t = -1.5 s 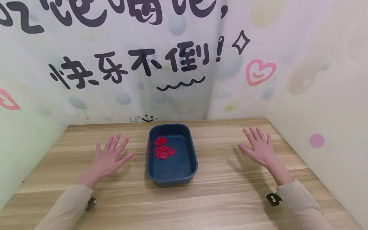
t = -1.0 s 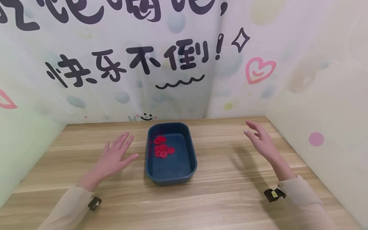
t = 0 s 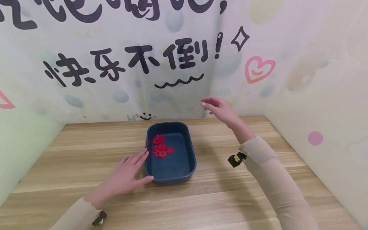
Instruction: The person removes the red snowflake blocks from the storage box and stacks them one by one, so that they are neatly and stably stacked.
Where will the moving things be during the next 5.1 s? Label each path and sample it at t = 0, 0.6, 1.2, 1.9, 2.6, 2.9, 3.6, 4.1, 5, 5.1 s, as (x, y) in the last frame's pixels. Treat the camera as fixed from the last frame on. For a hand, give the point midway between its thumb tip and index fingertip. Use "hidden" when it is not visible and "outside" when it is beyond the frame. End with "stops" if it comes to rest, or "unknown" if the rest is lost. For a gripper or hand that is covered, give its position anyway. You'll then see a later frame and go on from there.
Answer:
right hand: (200, 103) (166, 107) (156, 124) (158, 136) (156, 137) (157, 138) stops

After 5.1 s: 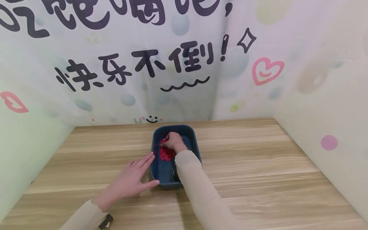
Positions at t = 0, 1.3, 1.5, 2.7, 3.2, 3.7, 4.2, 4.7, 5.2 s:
red snowflake block: (164, 141) (166, 127) (169, 125) (200, 135) (211, 145) (216, 150) (218, 152) stops
right hand: (164, 142) (165, 129) (167, 127) (198, 136) (210, 146) (215, 151) (217, 153) (217, 154) (207, 137)

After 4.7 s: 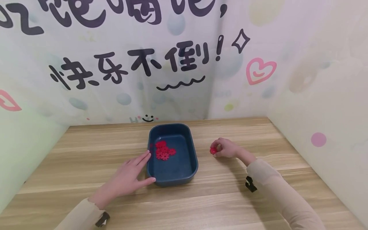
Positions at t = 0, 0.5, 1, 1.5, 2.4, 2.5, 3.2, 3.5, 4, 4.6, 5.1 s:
right hand: (212, 152) (203, 135) (177, 120) (162, 124) (159, 142) (158, 143) (156, 144) (156, 145) stops

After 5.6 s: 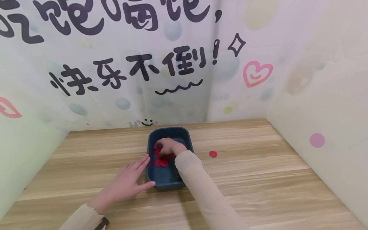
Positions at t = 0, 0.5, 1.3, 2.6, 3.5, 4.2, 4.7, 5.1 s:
red snowflake block: (159, 149) (159, 140) (170, 130) (205, 143) (213, 151) stops
right hand: (156, 151) (156, 142) (167, 133) (203, 144) (211, 153) stops

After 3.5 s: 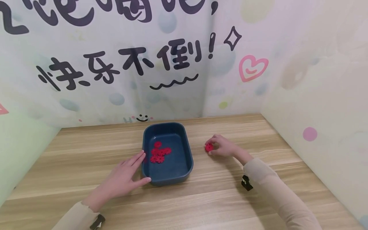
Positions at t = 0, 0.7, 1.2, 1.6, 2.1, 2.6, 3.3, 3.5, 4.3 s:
right hand: (207, 149) (206, 150) (206, 150) (206, 150) (207, 150) (207, 148) (182, 123) (166, 123) (158, 146)

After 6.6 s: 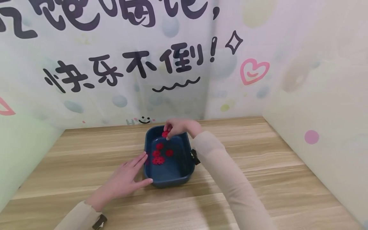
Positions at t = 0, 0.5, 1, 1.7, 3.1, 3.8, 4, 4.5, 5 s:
red snowflake block: (166, 135) (179, 134) (189, 140) (206, 146) (211, 150) stops
right hand: (166, 135) (178, 135) (188, 141) (205, 147) (210, 152) stops

